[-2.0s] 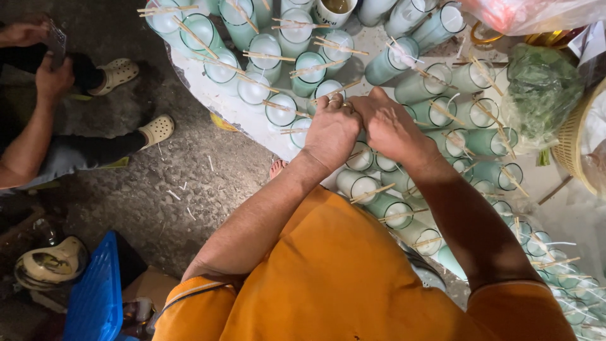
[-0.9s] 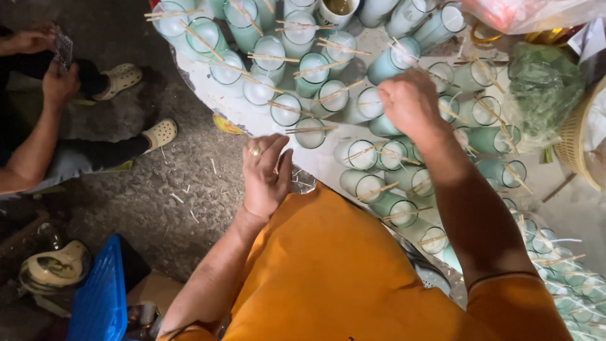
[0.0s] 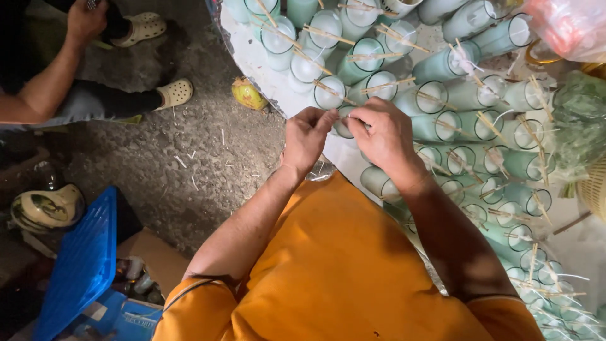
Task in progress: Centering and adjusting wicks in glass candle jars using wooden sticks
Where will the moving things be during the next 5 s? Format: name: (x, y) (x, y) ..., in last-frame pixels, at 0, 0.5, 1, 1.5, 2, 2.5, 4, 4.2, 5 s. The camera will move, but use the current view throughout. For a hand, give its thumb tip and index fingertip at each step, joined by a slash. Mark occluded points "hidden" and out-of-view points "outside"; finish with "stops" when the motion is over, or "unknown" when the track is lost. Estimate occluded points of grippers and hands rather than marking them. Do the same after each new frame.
glass candle jar with wick sticks: (347, 121) (352, 129) (367, 136) (368, 135) (371, 136) (368, 135) (366, 136) (365, 135) (372, 134)
left hand: (335, 110)/(332, 119) (349, 150)/(332, 118) (354, 133)/(346, 142) (363, 140)/(351, 141) (362, 135)/(351, 138) (357, 132)/(349, 140) (357, 133)/(351, 142) (357, 133)/(350, 141) (365, 157)/(347, 123)
right hand: (349, 118)/(350, 118) (353, 126)/(354, 125) (373, 134)/(373, 137) (377, 133)/(378, 138) (377, 132)/(380, 137) (376, 131)/(377, 138) (374, 140)/(358, 119) (366, 140)/(356, 120) (415, 113)/(405, 106)

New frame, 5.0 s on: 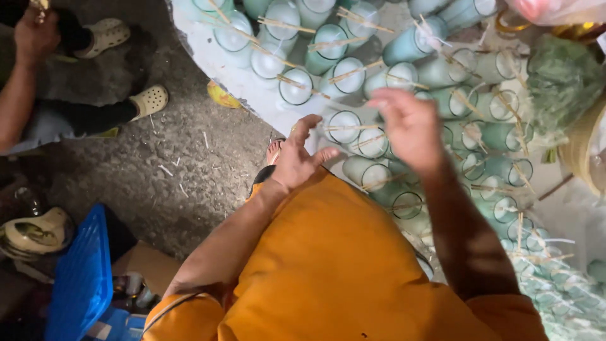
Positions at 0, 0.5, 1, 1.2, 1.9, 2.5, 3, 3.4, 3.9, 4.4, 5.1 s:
glass candle jar with wick sticks: (344, 127) (361, 115) hidden hidden hidden hidden hidden hidden hidden hidden hidden
glass candle jar with wick sticks: (295, 86) (295, 86) (295, 86) (294, 89) (290, 90) (309, 118) (329, 114) stops
left hand: (339, 152)/(318, 118) (349, 133)/(344, 98) (302, 122)/(295, 114) (295, 117)/(270, 91) (293, 113)/(273, 88) (314, 137)/(299, 108) (315, 107)/(305, 115) (312, 104)/(307, 112) (311, 104)/(308, 112) (316, 104)/(309, 112) (317, 105)/(310, 113)
right hand: (382, 101)/(370, 95) (395, 107)/(392, 101) (320, 96)/(316, 91) (299, 91)/(297, 80) (286, 109)/(296, 82) (312, 129)/(316, 93) (324, 111)/(324, 107) (324, 110)/(323, 110) (325, 109)/(326, 110) (325, 102)/(328, 105) (326, 104)/(319, 98)

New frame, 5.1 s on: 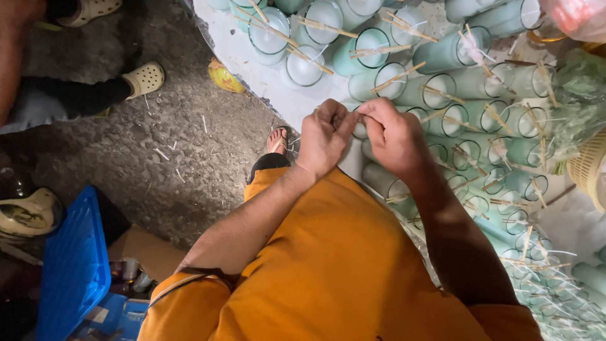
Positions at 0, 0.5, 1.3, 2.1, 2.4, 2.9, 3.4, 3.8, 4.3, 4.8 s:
glass candle jar with wick sticks: (362, 123) (360, 121) (358, 116) (366, 170) (363, 174) stops
glass candle jar with wick sticks: (390, 81) (390, 81) (390, 81) (390, 81) (390, 81) (376, 92) (355, 107) stops
left hand: (356, 116)/(346, 123) (355, 114)/(345, 122) (361, 144)/(361, 106) (365, 199)/(380, 162) (353, 151)/(353, 116) (345, 126)/(340, 100) (343, 101)/(333, 112) (345, 98)/(333, 107) stops
right hand: (368, 118)/(363, 112) (366, 121)/(358, 102) (439, 157)/(444, 154) (441, 182)/(447, 179) (416, 112)/(428, 90) (360, 104)/(390, 65) (357, 115)/(364, 105) (357, 109)/(361, 109) (361, 101)/(371, 91) (359, 116)/(358, 93)

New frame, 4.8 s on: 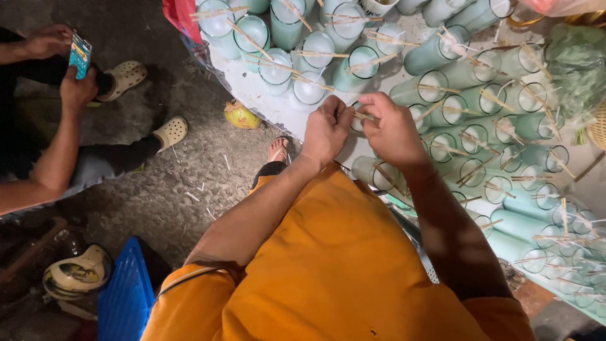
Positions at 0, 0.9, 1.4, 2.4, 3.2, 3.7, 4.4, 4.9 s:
glass candle jar with wick sticks: (362, 117) (361, 114) (371, 109) (398, 85) stops
glass candle jar with wick sticks: (309, 88) (309, 88) (309, 88) (342, 111) (351, 124) stops
left hand: (351, 111)/(343, 118) (351, 110)/(342, 118) (330, 126)/(318, 124) (342, 135)/(324, 102) (345, 137)/(329, 113) (340, 119)/(339, 111) stops
right hand: (365, 121)/(359, 102) (365, 105)/(374, 99) (368, 121)/(372, 90) (346, 112)/(353, 96) (352, 122)/(354, 127) (352, 123)/(356, 125) (350, 121)/(347, 117) (352, 122)/(348, 111)

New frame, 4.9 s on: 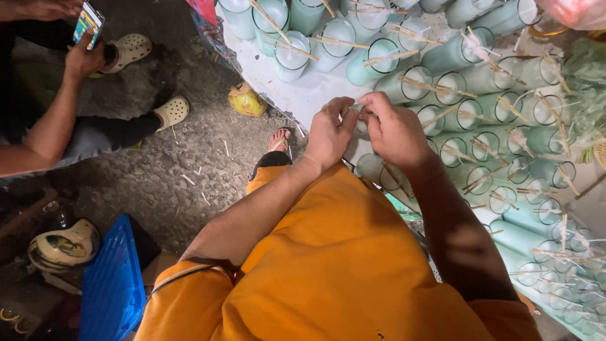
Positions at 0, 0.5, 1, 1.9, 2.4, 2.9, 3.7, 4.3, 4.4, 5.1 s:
glass candle jar with wick sticks: (363, 119) (364, 118) (365, 119) (363, 117) (363, 116) (362, 117) (391, 124) stops
glass candle jar with wick sticks: (293, 51) (293, 51) (293, 51) (293, 51) (293, 51) (293, 51) (293, 51) (295, 54) (297, 56) (339, 106)
left hand: (354, 111)/(353, 100) (355, 110)/(355, 101) (354, 110)/(354, 101) (355, 111)/(356, 102) (355, 110)/(355, 103) (354, 109)/(353, 102) (378, 144)/(384, 106) (309, 72)/(275, 48) (309, 76)/(278, 50) (336, 117)/(320, 93)
right hand: (366, 116)/(364, 103) (368, 122)/(359, 101) (369, 116)/(358, 101) (368, 117)/(359, 98) (359, 119)/(359, 97) (367, 121)/(359, 106) (433, 118)/(435, 107) (401, 113)/(397, 105) (390, 113)/(388, 106) (341, 110)/(341, 103)

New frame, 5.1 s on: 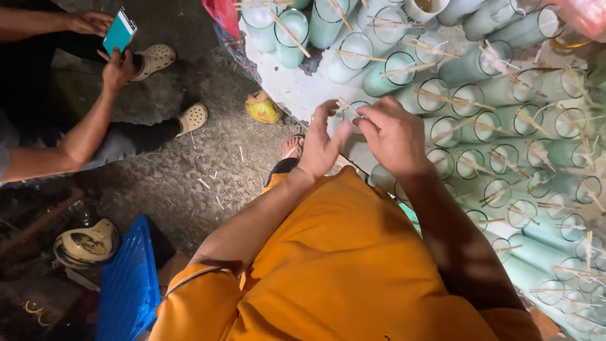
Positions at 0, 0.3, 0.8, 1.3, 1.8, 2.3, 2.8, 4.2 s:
glass candle jar with wick sticks: (356, 117) (358, 117) (359, 117) (356, 118) (359, 116) (359, 116) (370, 124) hidden
left hand: (353, 127)/(337, 104) (353, 106)/(346, 109) (352, 106)/(344, 103) (354, 109)/(350, 109) (355, 107)/(350, 107) (357, 109)/(351, 106) (366, 147)/(362, 109) (363, 88)/(344, 50)
right hand: (358, 120)/(358, 113) (361, 117)/(360, 118) (361, 113)/(366, 116) (360, 111)/(358, 108) (367, 120)/(358, 99) (367, 105)/(364, 102) (434, 106)/(438, 99) (360, 67)/(359, 64)

